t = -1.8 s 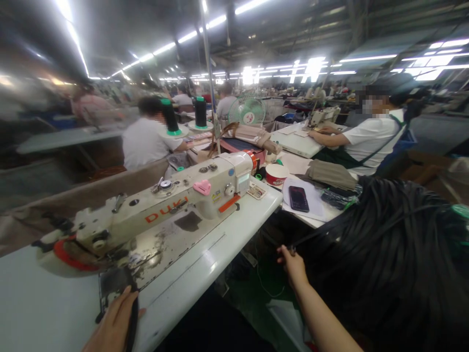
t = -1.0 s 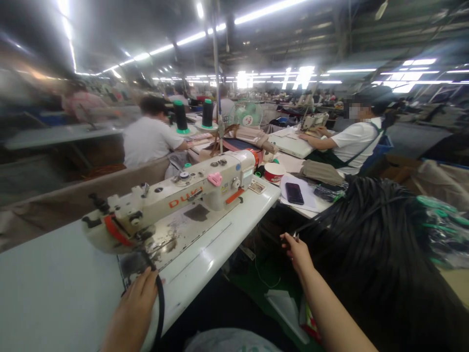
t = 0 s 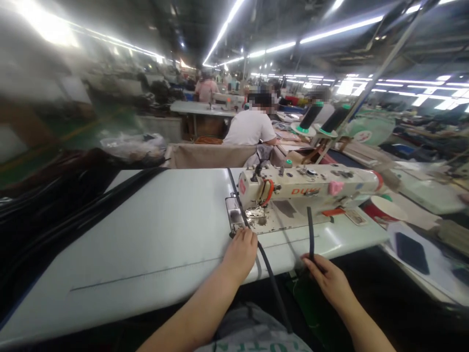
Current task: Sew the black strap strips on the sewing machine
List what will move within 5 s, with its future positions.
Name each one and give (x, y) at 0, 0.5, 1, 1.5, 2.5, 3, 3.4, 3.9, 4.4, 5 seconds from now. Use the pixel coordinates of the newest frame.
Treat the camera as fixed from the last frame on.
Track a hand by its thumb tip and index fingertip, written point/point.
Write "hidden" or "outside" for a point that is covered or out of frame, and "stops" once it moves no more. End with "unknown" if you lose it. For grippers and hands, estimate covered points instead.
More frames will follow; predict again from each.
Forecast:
black strap strip: (260, 248) (243, 212) (240, 206) (236, 192) (233, 176) hidden hidden hidden hidden (216, 189)
black strap strip: (311, 240) (287, 228) (284, 231) (283, 231) (282, 232) (257, 244) (252, 238) (250, 236) (248, 233) (248, 225)
small thread snips: hidden hidden (298, 245) (295, 244) (294, 250) (275, 266) (267, 255) (262, 252) (261, 248) (262, 243)
left hand: (250, 241)/(255, 234) (250, 241)/(255, 233) (249, 240)/(254, 236) (245, 238)/(251, 233) (236, 221)/(239, 215) unknown
right hand: (302, 259)/(301, 259) (285, 239)/(282, 236) (283, 237)/(279, 238) (283, 237)/(279, 239) (283, 244)/(278, 238) (268, 262)/(259, 245) (260, 253)/(253, 240) (257, 250)/(252, 238) (257, 248)/(251, 235) (256, 240)/(250, 238)

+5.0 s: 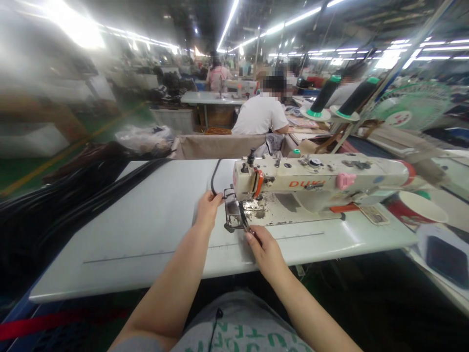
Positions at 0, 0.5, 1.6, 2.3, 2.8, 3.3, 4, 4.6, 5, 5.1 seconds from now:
black strap strip: (213, 180) (195, 193) (181, 194) (82, 216) (85, 212) (87, 207) hidden hidden hidden hidden
black strap strip: (243, 217) (242, 212) (242, 212) (239, 199) (239, 200) (241, 206) (244, 216) (246, 229) (244, 217) (243, 214)
small thread snips: (254, 236) (226, 228) hidden hidden hidden hidden hidden (261, 236) stops
left hand: (222, 191)/(221, 196) (207, 219)/(205, 218) (164, 230)/(168, 225) outside unknown
right hand: (248, 232)/(244, 230) (224, 222)/(221, 232) (248, 238)/(245, 223) (248, 236)/(247, 222) (247, 236)/(246, 221) (248, 236)/(246, 222) (253, 237)/(246, 223) (260, 232)/(254, 225) (261, 238)/(253, 230) (261, 237)/(253, 230)

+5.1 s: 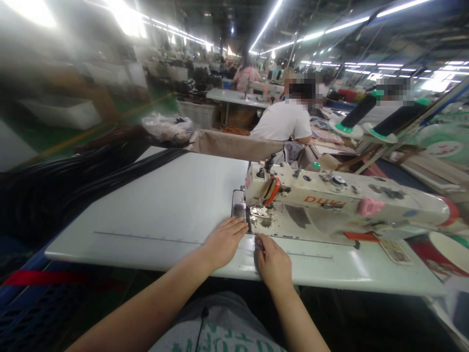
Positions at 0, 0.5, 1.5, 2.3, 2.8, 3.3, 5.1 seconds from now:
black strap strip: (248, 219) (246, 206) (245, 206) (230, 176) (223, 181) (225, 186) (241, 245)
left hand: (239, 235)/(249, 228) (243, 227)/(248, 217) (242, 205)/(248, 202) (242, 205)/(244, 205) (240, 211)/(242, 212) (242, 223)/(245, 220) (244, 240)/(245, 235)

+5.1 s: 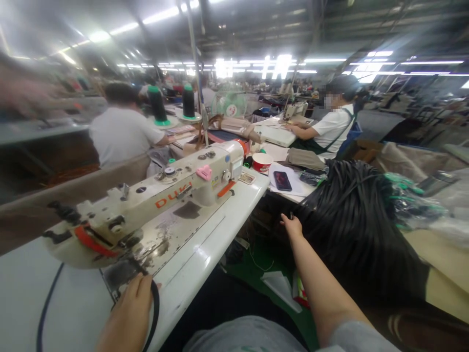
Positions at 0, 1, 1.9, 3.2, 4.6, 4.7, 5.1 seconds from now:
black strap strip: (155, 293) (156, 293) (167, 295) (155, 276) (102, 244) (99, 243) (95, 237)
black strap strip: hidden (296, 210) (244, 206) (190, 234) stops
small thread snips: hidden (286, 224) (242, 228) (202, 237) (199, 239) (199, 240) (203, 243)
left hand: (152, 286)/(153, 278) (151, 285)/(153, 274) (149, 290)/(157, 271) (148, 282)/(151, 272) (136, 280)/(144, 267) (135, 279)/(142, 265) (131, 280)/(137, 266)

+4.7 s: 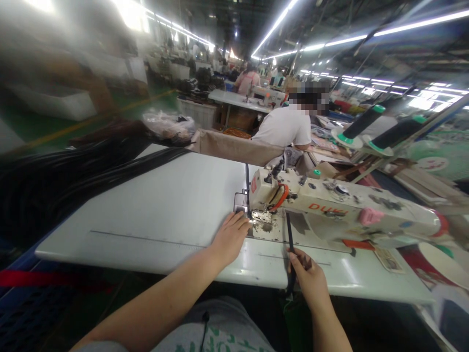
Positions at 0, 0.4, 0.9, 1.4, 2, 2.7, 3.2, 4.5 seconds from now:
black strap strip: (247, 191) (248, 186) (248, 176) (250, 175) (251, 172) (227, 181) (207, 193) (163, 181)
black strap strip: (291, 246) (290, 245) (253, 242) (252, 239) (251, 236) (253, 228) (251, 220) (249, 213)
small thread snips: (302, 261) (301, 267) (266, 273) (262, 265) (261, 260) (264, 254) (231, 232) hidden
left hand: (245, 230)/(251, 226) (243, 228)/(249, 223) (249, 202)/(250, 190) unknown
right hand: (291, 251)/(287, 250) (288, 256)/(286, 252) (258, 267)/(254, 249) (255, 259)/(252, 244) (255, 257)/(252, 242) (258, 248)/(254, 245) (230, 228)/(226, 239) (251, 248)/(250, 231)

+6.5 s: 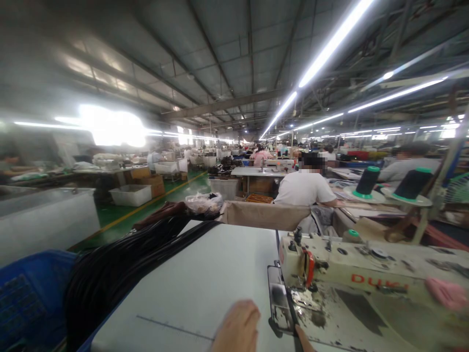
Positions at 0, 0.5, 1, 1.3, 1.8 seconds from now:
black strap strip: hidden (291, 306) (293, 314) (292, 315) (286, 292)
left hand: (250, 328)/(259, 314) (296, 350)/(297, 330) outside/(298, 324) outside/(295, 325) (287, 329)/(291, 311)

